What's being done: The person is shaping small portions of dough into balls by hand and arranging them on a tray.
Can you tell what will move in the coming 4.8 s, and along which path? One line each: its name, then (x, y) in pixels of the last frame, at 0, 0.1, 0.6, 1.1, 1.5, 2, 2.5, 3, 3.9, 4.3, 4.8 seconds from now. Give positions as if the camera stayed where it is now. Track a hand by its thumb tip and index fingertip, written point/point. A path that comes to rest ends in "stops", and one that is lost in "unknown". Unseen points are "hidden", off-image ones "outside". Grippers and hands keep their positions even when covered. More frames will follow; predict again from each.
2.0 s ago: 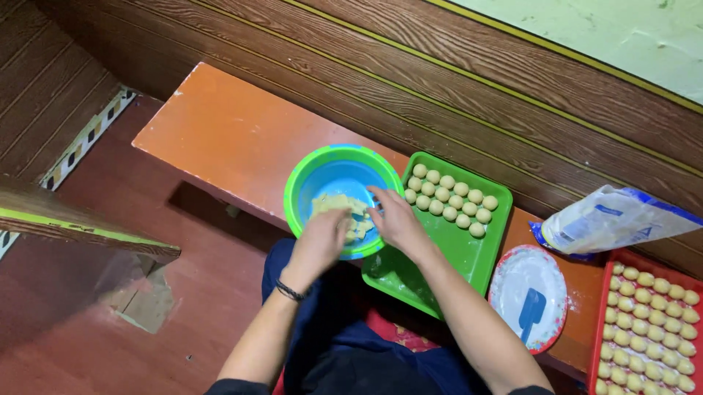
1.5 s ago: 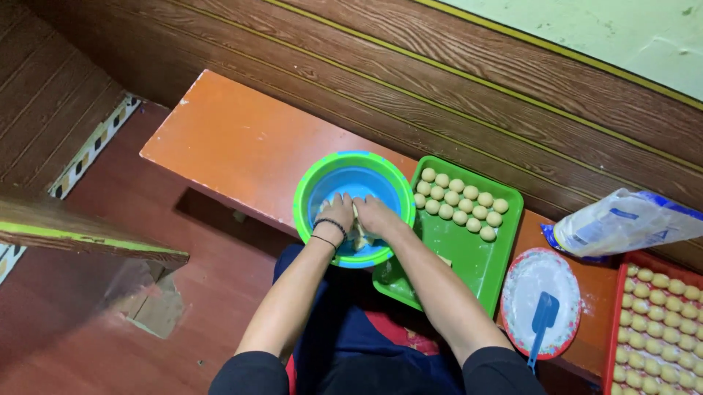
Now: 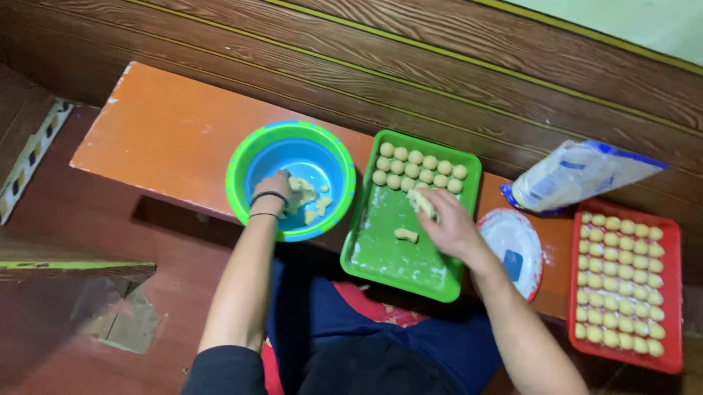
hand-sized portion of yellow dough: (421, 203) (417, 223) (399, 234) (393, 215) (425, 259) (417, 251) (423, 242) (420, 244) (421, 236) (414, 228) (427, 232)
left hand: (281, 188)/(289, 177) (286, 192)/(292, 177) (382, 225)/(386, 204) (412, 206)/(407, 215) (426, 242)/(443, 237) (428, 232)/(416, 241) (418, 218)/(413, 220) (407, 206)/(418, 231) (414, 249)/(423, 229) (408, 229)/(407, 221) (422, 226)/(423, 231)
right hand: (414, 214)/(415, 191) (408, 233)/(411, 211) (403, 249)/(404, 230) (416, 261)/(423, 233) (413, 278)/(414, 250) (422, 267)/(416, 261) (419, 258)/(422, 242) (414, 259)/(420, 238) (431, 214)/(423, 207) (420, 243)/(422, 225) (418, 242)/(432, 221)

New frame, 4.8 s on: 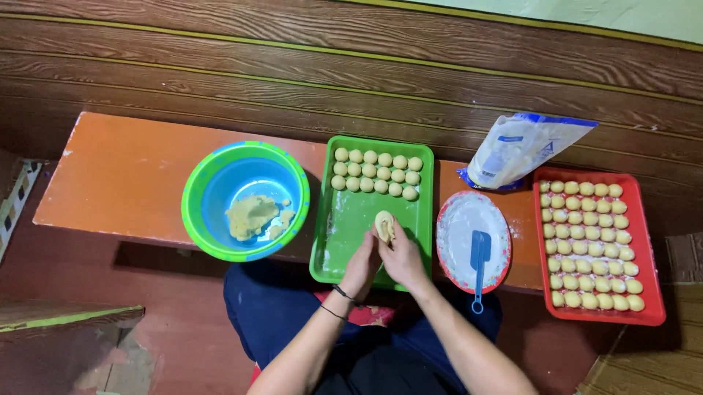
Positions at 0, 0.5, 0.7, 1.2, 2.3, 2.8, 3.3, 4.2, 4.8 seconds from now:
hand-sized portion of yellow dough: (384, 226) (337, 215) (362, 226) (369, 238) hidden (383, 247) (378, 246) (370, 245) (378, 240)
left hand: (374, 221)/(383, 226) (354, 203)/(351, 204) (375, 215)/(375, 221) (347, 217)/(351, 187) (401, 243)/(398, 260) (379, 217)/(386, 227) (373, 215)/(379, 224) (359, 207)/(375, 215) (359, 211)/(369, 211)
right hand: (377, 237)/(390, 214) (376, 260)/(371, 233) (399, 231)/(397, 208) (389, 243)/(382, 205) (375, 276)/(376, 267) (376, 274)/(377, 259) (380, 276)/(379, 265) (378, 267)/(380, 265) (388, 261)/(389, 252)

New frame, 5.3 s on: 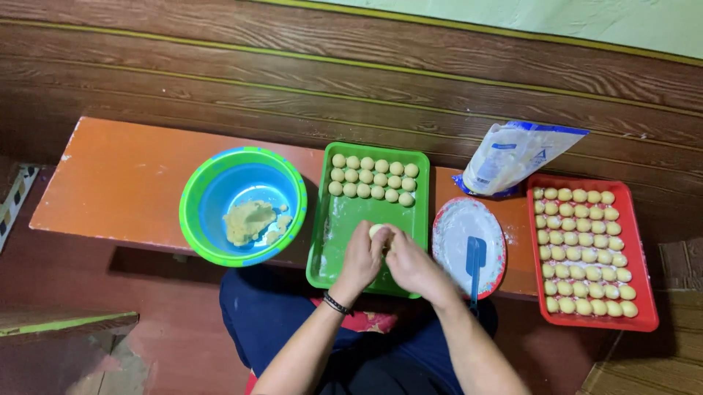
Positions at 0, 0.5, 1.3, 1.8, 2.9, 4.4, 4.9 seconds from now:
hand-sized portion of yellow dough: (380, 232) (377, 244) (377, 266) (375, 265) (396, 236) (382, 259) (368, 251)
left hand: (387, 228)/(382, 231) (402, 235)/(398, 232) (367, 217)/(377, 240) (365, 211)/(374, 229) (387, 239)/(394, 220) (376, 214)/(387, 235) (351, 203)/(367, 218)
right hand: (388, 249)/(380, 224) (384, 272)/(377, 258) (380, 283)/(380, 278) (370, 275)/(365, 272) (388, 257)/(398, 216) (375, 279)/(380, 276) (372, 270)/(376, 257)

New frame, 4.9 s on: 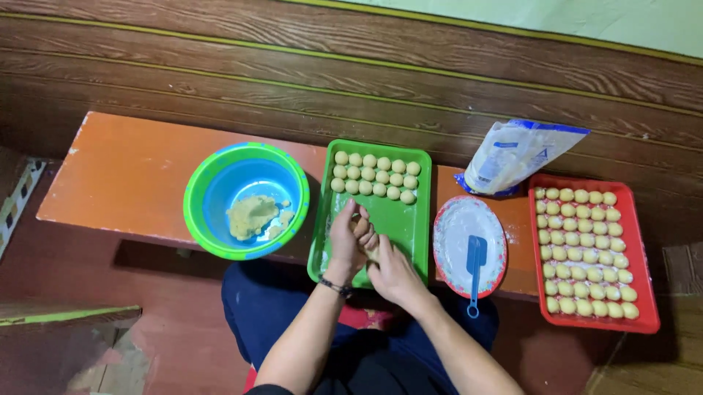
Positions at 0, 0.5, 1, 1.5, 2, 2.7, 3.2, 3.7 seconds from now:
hand-sized portion of yellow dough: (368, 248) (369, 249) (366, 255) (370, 231) (373, 227) (369, 229) (368, 223) (367, 222)
blue plastic spatula: (476, 267) (476, 267) (476, 267) (476, 267) (472, 249) (414, 226) (370, 229) (361, 223)
left hand: (351, 200)/(367, 215) (362, 202)/(369, 214) (342, 205)/(354, 214) (364, 229)/(361, 221) (370, 237)/(369, 221) (365, 236)/(360, 226) (361, 232)/(354, 227) (358, 229)/(352, 228)
right hand: (372, 267)/(376, 254) (374, 264)/(376, 269) (367, 265)/(371, 266) (410, 238)/(411, 222) (470, 266)/(486, 247) (414, 244)/(419, 244) (372, 248)/(377, 250) (371, 238)/(369, 241)

